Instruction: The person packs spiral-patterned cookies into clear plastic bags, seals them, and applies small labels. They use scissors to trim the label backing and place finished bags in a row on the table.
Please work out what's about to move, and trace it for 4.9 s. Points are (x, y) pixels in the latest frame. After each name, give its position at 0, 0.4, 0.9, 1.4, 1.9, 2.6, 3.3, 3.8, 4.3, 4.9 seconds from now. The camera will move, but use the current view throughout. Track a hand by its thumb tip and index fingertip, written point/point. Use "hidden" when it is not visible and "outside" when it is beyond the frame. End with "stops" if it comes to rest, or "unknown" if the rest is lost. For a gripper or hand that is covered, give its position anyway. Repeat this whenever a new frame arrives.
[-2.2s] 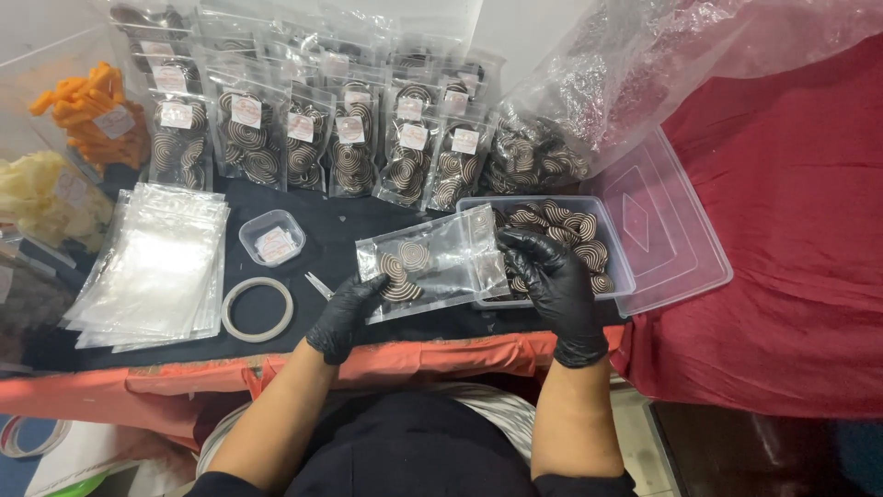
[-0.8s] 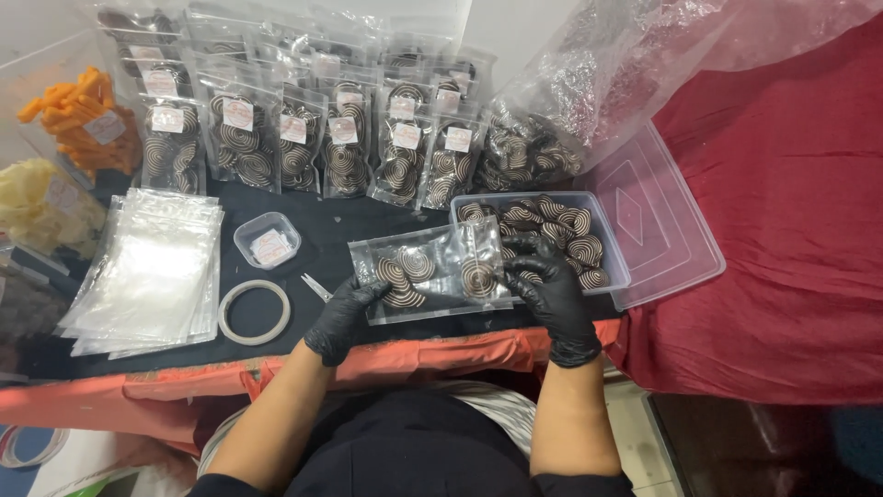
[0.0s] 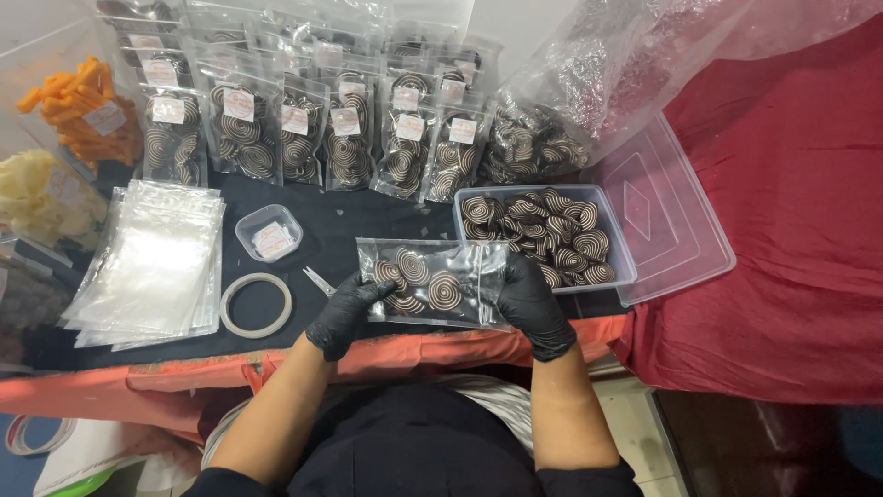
clear zip bag of spiral cookies: (430, 282) (425, 269) (424, 264) (425, 263) (424, 264) (425, 266) (425, 270) (418, 261) (419, 260) (426, 275)
spiral cookie: (444, 290) (431, 280) (430, 273) (432, 272) (430, 272) (432, 275) (416, 282) (405, 274) (408, 275) (416, 289)
spiral cookie: hidden hidden hidden hidden hidden (513, 266) (422, 252) (400, 246) (404, 249) (417, 257)
spiral cookie: hidden hidden hidden hidden hidden hidden hidden hidden (523, 233) (447, 285)
right hand: (452, 286)/(456, 265) (518, 255)/(518, 240) (512, 254)/(514, 234) (527, 244)/(527, 238) (508, 268)/(507, 250) (530, 261)/(529, 241) (452, 266)/(457, 255) (519, 237)/(516, 220) (533, 236)/(542, 214) (492, 274)/(491, 260)

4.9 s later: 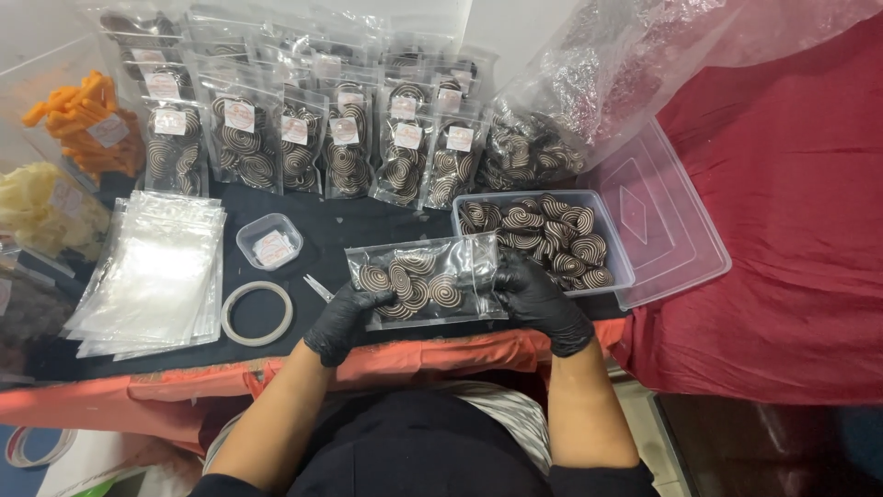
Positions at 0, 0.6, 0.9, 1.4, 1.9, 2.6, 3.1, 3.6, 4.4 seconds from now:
spiral cookie: (446, 290) (439, 278) (438, 279) (438, 276) (436, 275) (438, 277) (434, 285) hidden hidden
spiral cookie: hidden hidden hidden hidden (532, 253) (454, 249) (441, 264) (442, 284) (432, 308)
left hand: (405, 290)/(400, 271) (399, 282)/(391, 266) (398, 281)/(389, 267) (392, 286)/(385, 272) (396, 281)/(389, 268) (405, 289)/(397, 274) (403, 294)/(396, 276) (400, 296)/(394, 281) (399, 299)/(393, 291)
right hand: (490, 278)/(489, 264) (506, 284)/(507, 262) (518, 250)/(523, 245) (514, 285)/(531, 263) (544, 251)/(552, 233) (474, 267)/(487, 240) (474, 274)/(482, 258) (466, 276)/(471, 268) (464, 291)/(453, 275)

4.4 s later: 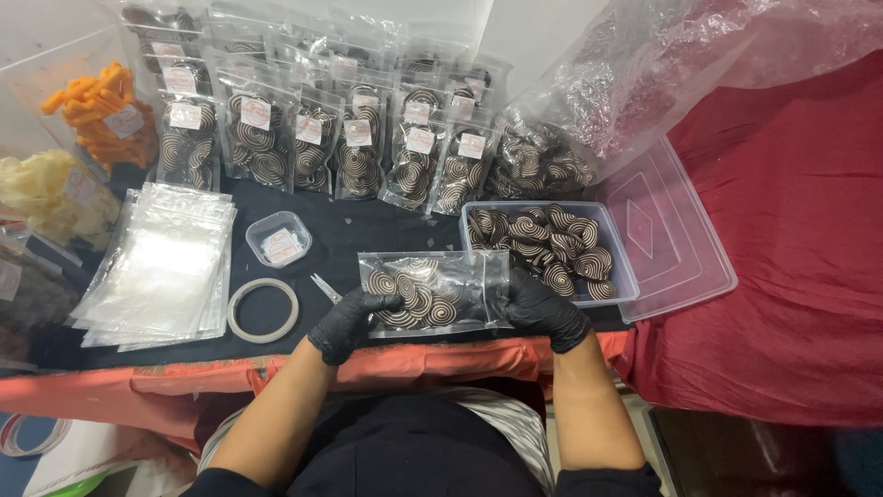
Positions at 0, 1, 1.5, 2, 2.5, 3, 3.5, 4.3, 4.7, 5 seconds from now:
clear zip bag of spiral cookies: (433, 293) (422, 272) (423, 272) (429, 280) (425, 273) (418, 265) (420, 265) (423, 270) (447, 305) (451, 358)
spiral cookie: (440, 311) (435, 290) (436, 292) (441, 298) (437, 291) (431, 281) (433, 282) (438, 290) hidden hidden
spiral cookie: hidden hidden (528, 259) (468, 257) (450, 264) (437, 254) (439, 254) (446, 264) (468, 294) (459, 341)
left hand: (407, 300)/(400, 293) (388, 288)/(387, 282) (392, 290)/(389, 283) (403, 291)/(398, 287) (397, 287)/(393, 281) (387, 279)/(383, 276) (388, 281)/(384, 275) (399, 288)/(395, 281) (395, 310)/(409, 301) (423, 363)/(446, 313)
right hand: (474, 295)/(463, 279) (539, 275)/(540, 266) (539, 264)/(544, 247) (502, 249)/(504, 236) (493, 239)/(510, 222) (501, 268)/(501, 256) (499, 253)/(495, 244) (490, 268)/(491, 228) (483, 296)/(479, 272) (486, 332)/(475, 316)

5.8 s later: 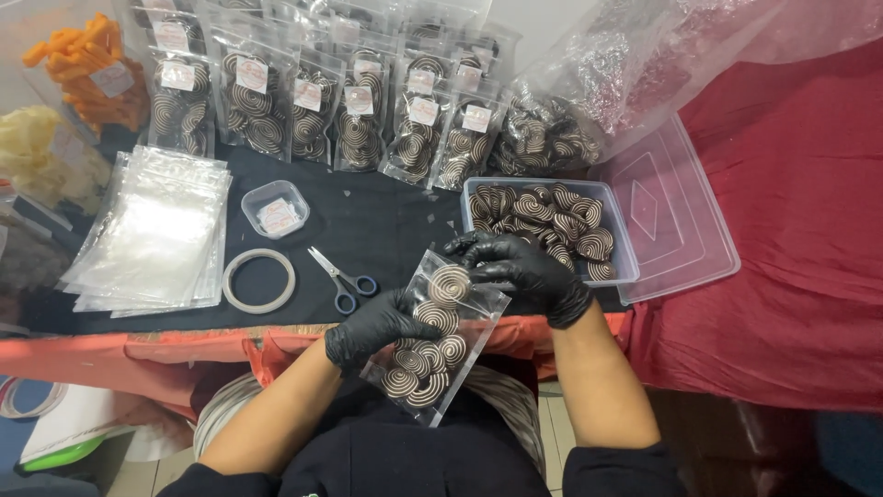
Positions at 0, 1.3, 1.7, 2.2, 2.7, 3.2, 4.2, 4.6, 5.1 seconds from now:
clear zip bag of spiral cookies: (435, 338) (445, 346) (446, 349) (420, 315) (420, 319) (422, 320) (421, 340) (418, 336) (412, 336)
spiral cookie: (448, 286) (477, 333) (470, 340) (440, 298) (438, 303) (441, 303) (446, 329) (441, 324) (436, 322)
spiral cookie: hidden hidden hidden hidden (546, 228) (538, 214) (437, 297) hidden hidden
left hand: (441, 340)/(442, 318) (452, 356)/(451, 323) (450, 367)/(447, 343) (433, 335)/(437, 298) (419, 336)/(427, 306) (429, 334)/(434, 306) (435, 332)/(436, 323) (429, 319)/(426, 317) (429, 311)/(429, 313)
right hand: (462, 280)/(464, 279) (474, 330)/(460, 307) (456, 331)/(452, 314) (548, 250)/(548, 242) (538, 232)/(547, 216) (547, 217)/(558, 194) (437, 298)/(441, 293) (444, 288)/(437, 290) (437, 307)/(433, 285)

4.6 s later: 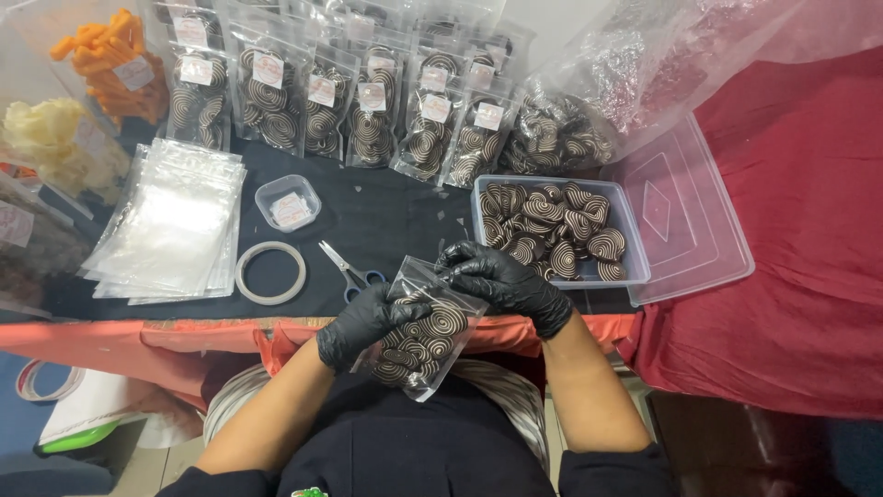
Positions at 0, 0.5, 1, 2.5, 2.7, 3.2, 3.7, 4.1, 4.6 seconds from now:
clear zip bag of spiral cookies: (424, 329) (421, 328) (418, 322) (414, 314) (411, 311) (415, 292) (412, 242) (434, 235) (434, 235)
spiral cookie: (447, 318) (444, 315) (436, 301) (429, 293) (427, 288) (429, 270) (413, 216) (426, 220) (441, 225)
left hand: (435, 312)/(432, 311) (435, 304)/(435, 307) (420, 280)/(417, 270) (397, 264)/(404, 275) (399, 256)/(405, 262) (395, 240)/(399, 249) (390, 214)/(362, 184) (396, 301)/(392, 257) (396, 297)/(387, 253)
right hand: (450, 282)/(444, 284) (443, 301)/(439, 279) (432, 280)/(436, 250) (443, 279)/(443, 268) (441, 272)/(440, 263) (425, 243)/(429, 219) (420, 253)/(453, 202) (337, 224)/(336, 212) (281, 201)/(274, 194)

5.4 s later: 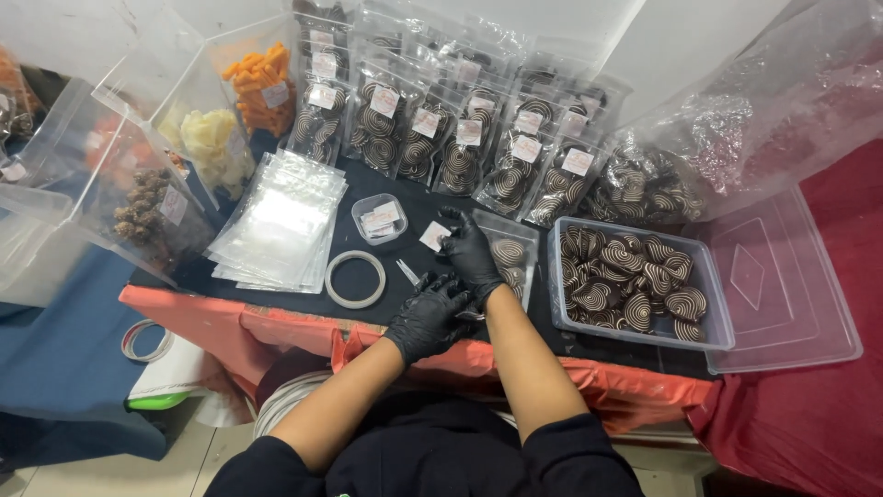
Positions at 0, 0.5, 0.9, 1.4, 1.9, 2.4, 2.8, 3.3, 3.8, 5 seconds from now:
small white label: (435, 236) (436, 262) (426, 258) (426, 258) (426, 258) (426, 258) (426, 258) (426, 258) (426, 258) hidden
roll of clear tape: (355, 279) (355, 279) (353, 277) (366, 273) (389, 281) (395, 287) (373, 276) hidden hidden hidden
left hand: (474, 327)/(475, 294) (462, 323)/(464, 306) (373, 309)/(360, 297) (374, 310)/(373, 298) (397, 321)/(400, 303) (400, 324)/(401, 308) (384, 305)/(387, 285) (415, 257)/(409, 251) (430, 262)/(424, 250) (386, 254)/(382, 244)
right hand: (433, 235)/(437, 214) (440, 261)/(447, 254) (440, 251)/(443, 240) (426, 273)/(419, 252) (425, 275)/(416, 266) (427, 276)/(427, 268) (443, 252)/(443, 249) (444, 262)/(448, 261) (444, 258)/(448, 259) (405, 303)/(418, 258)

